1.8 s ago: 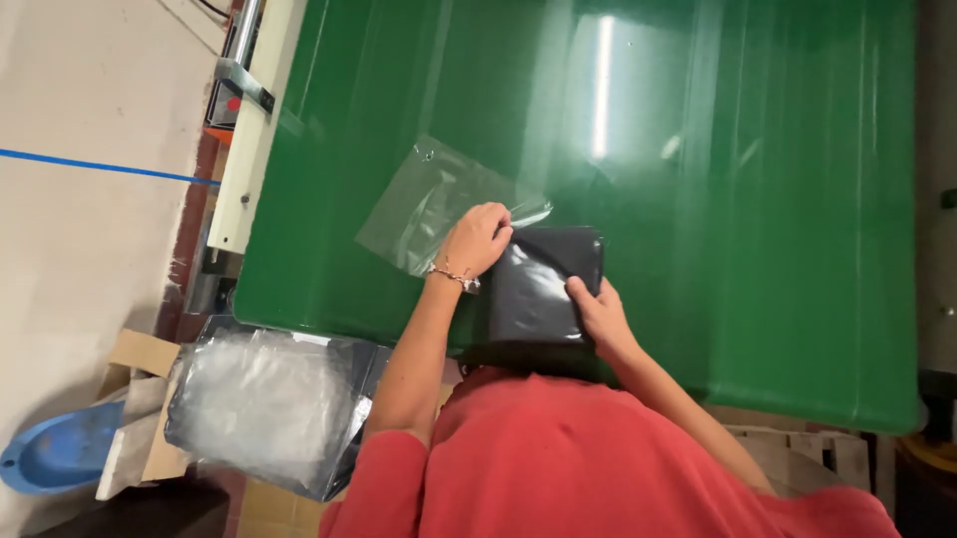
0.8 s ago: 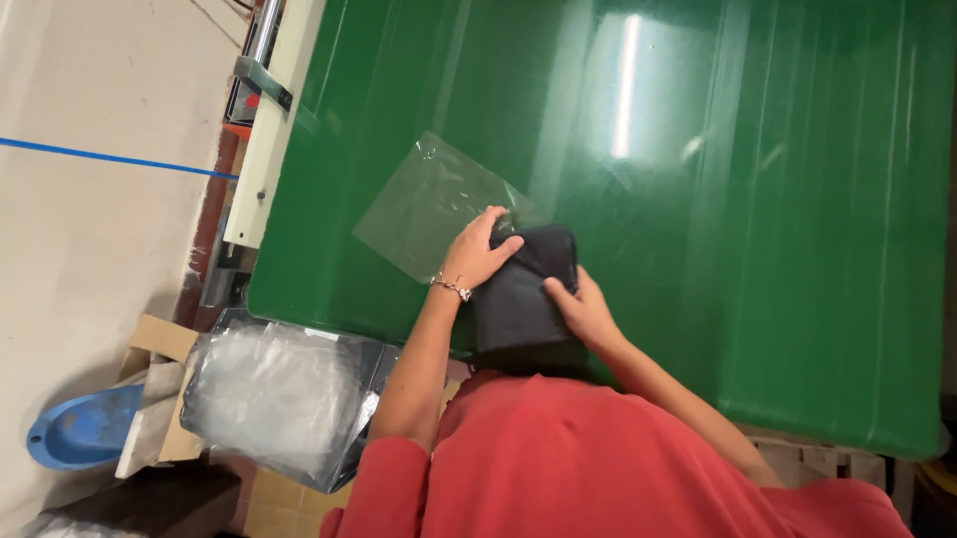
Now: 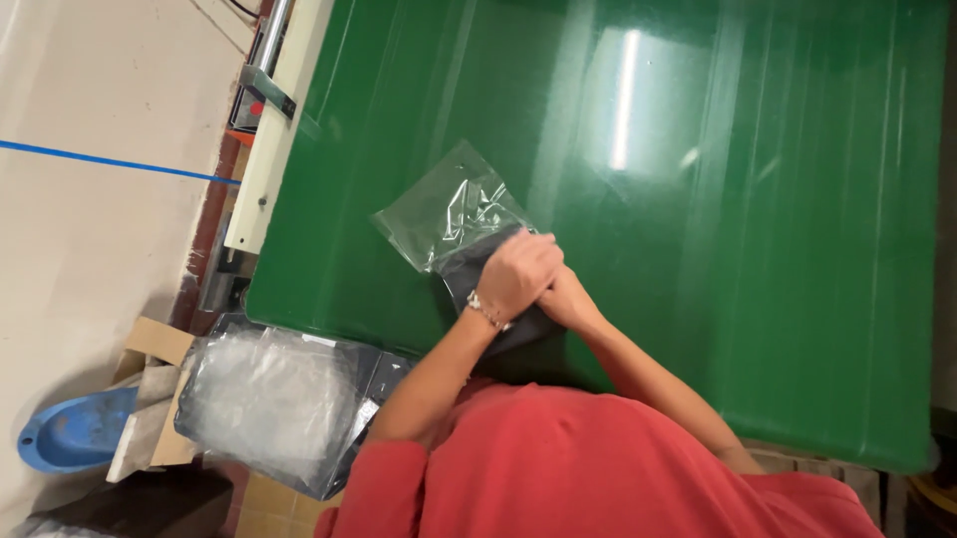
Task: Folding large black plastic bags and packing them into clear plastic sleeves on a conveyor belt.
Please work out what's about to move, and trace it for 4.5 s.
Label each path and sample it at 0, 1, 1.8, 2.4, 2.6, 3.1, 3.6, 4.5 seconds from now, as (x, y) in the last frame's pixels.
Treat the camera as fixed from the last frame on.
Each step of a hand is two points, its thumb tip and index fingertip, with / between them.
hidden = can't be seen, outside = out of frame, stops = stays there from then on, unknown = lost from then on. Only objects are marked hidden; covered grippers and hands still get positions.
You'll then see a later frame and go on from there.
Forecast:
folded black bag bundle: (496, 291) (494, 288) (499, 285) (484, 248) (396, 236) (486, 253) (486, 253) (464, 253)
clear plastic sleeve: (456, 217) (427, 220) (470, 236) (505, 239) (426, 241) (509, 261) (511, 263) (480, 253)
left hand: (561, 266)/(557, 257) (494, 229)/(489, 220) (448, 296)/(451, 304) (389, 284)/(399, 313) (338, 363)/(361, 371) (311, 332)/(286, 330) (271, 333)/(281, 339) (513, 351)/(499, 314)
right hand: (522, 286)/(535, 259) (494, 269)/(510, 222) (541, 250)/(548, 256) (556, 218)/(562, 216) (503, 208)/(528, 232) (570, 268)/(579, 290) (605, 234)/(609, 234) (571, 351)/(562, 352)

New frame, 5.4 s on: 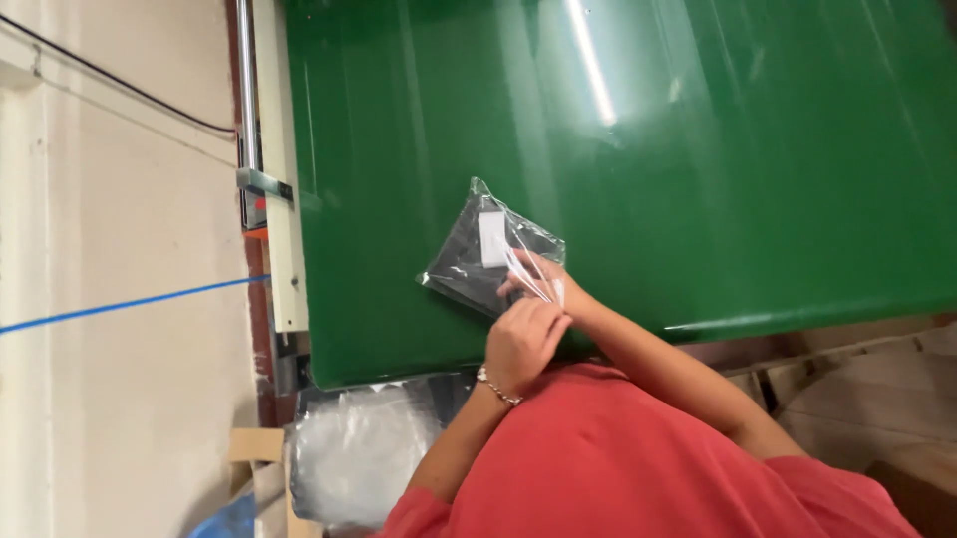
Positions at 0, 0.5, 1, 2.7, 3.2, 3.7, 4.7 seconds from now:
folded black bag bundle: (481, 257) (505, 268) (630, 283) outside outside hidden hidden
clear plastic sleeve: (495, 254) (514, 271) (630, 279) outside outside hidden hidden
small white paper label: (492, 239) (482, 239) hidden outside outside hidden hidden
left hand: (570, 316)/(559, 315) (577, 261)/(571, 227) (674, 300)/(662, 297) unknown
right hand: (511, 277)/(508, 253) (563, 347)/(557, 337) (644, 398)/(693, 318) outside outside outside (613, 322)/(608, 302)

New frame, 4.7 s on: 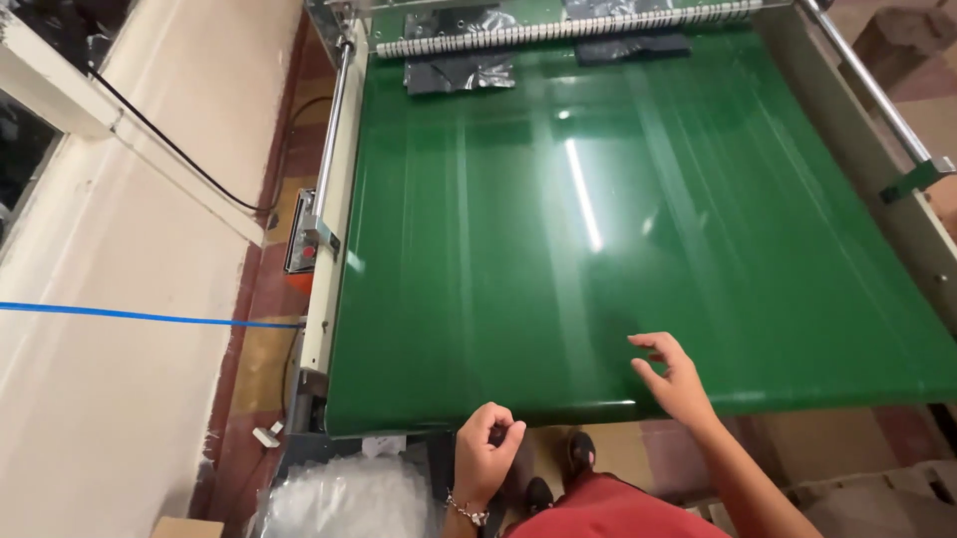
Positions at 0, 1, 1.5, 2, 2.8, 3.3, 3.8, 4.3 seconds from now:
single black plastic bag: hidden (452, 74) (452, 74) (462, 100) (462, 284) (480, 279) (463, 278) (413, 234)
left hand: (518, 423)/(509, 435) (500, 308)/(492, 300) unknown
right hand: (637, 360)/(631, 343) (585, 273)/(577, 258) (494, 68)/(495, 31) (454, 110)/(457, 109) (504, 270)/(501, 255) (505, 219)/(513, 206) (488, 236)/(489, 232) (508, 237)/(509, 233)

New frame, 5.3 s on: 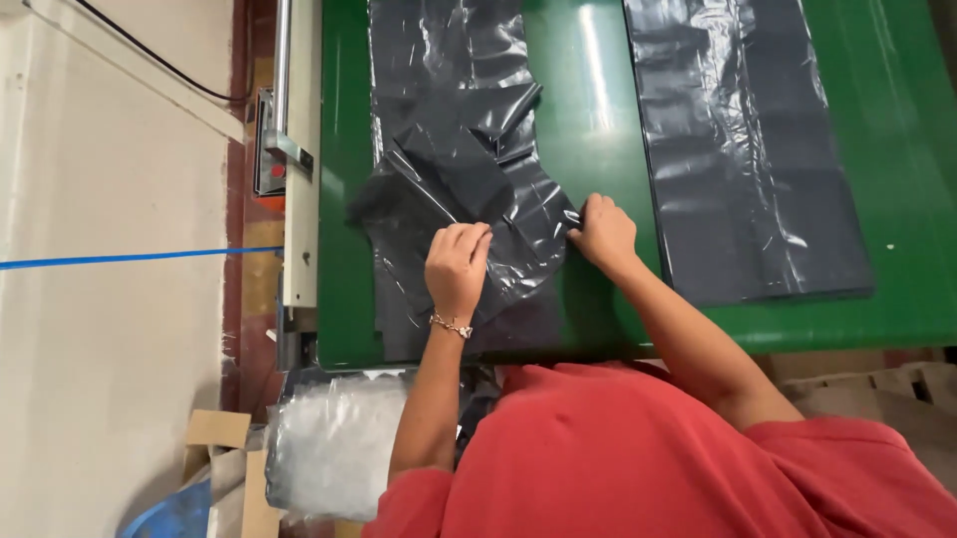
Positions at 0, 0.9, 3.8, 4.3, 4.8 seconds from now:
single black plastic bag: (456, 194) (391, 215) (222, 132) (411, 147) (444, 151)
left hand: (489, 231)/(487, 229) (285, 228)/(300, 192) unknown
right hand: (570, 234)/(588, 219) (460, 193)/(478, 130) outside outside (523, 23)/(498, 27)

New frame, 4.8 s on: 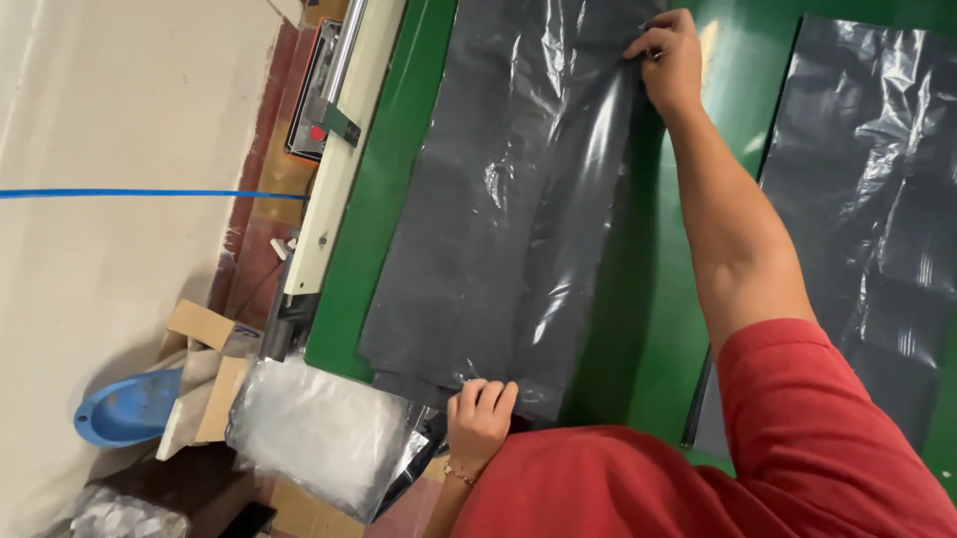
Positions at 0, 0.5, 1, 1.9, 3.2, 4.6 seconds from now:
single black plastic bag: (508, 202) (502, 230) (496, 236) (492, 231) (491, 255) hidden
stack of black plastic bags: (516, 232) (516, 232) (509, 229) (509, 211) (501, 220) (553, 203)
left hand: (492, 388)/(511, 389) (531, 425)/(503, 365) (403, 318)/(376, 318) (379, 328)/(367, 325) (455, 444)/(451, 357) (517, 109)/(515, 93)
right hand: (657, 57)/(625, 53) (651, 152)/(662, 125) (573, 361)/(592, 339) (524, 374)/(558, 351) (520, 362)/(577, 319) (627, 292)/(622, 269)

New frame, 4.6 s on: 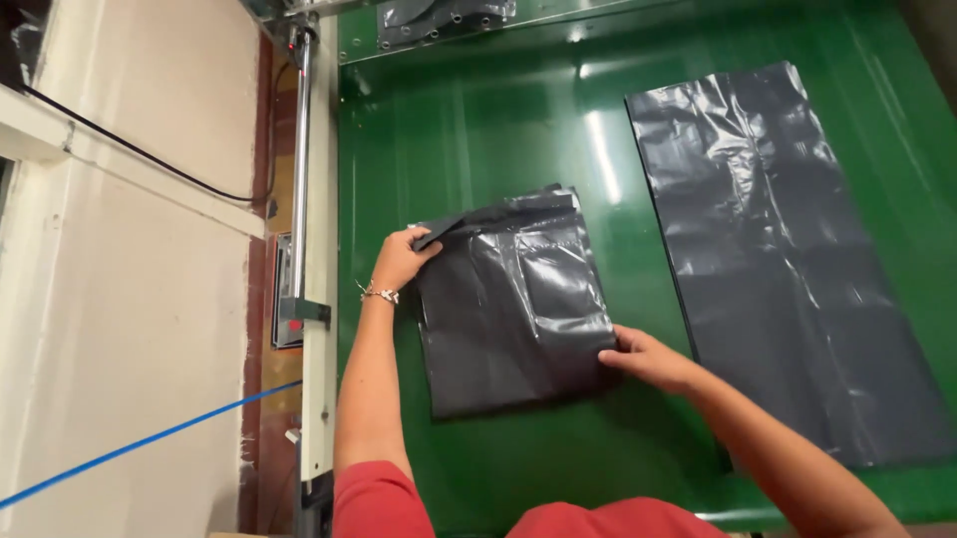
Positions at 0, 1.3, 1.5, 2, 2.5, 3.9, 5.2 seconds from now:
stack of black plastic bags: (511, 303) (512, 328) (508, 326) (508, 320) (503, 324) (519, 393) (540, 411)
left hand: (443, 249)/(438, 238) (504, 392)/(476, 364) (549, 366)/(523, 323) (532, 348)/(524, 331) (523, 348)/(523, 337) (444, 430)/(416, 388) (511, 505)/(501, 509)
right hand: (597, 356)/(586, 338) (581, 310)/(608, 283) (550, 271)/(586, 242) (539, 263)/(561, 248) (546, 266)/(571, 244) (617, 389)/(590, 351) (536, 497)/(512, 459)

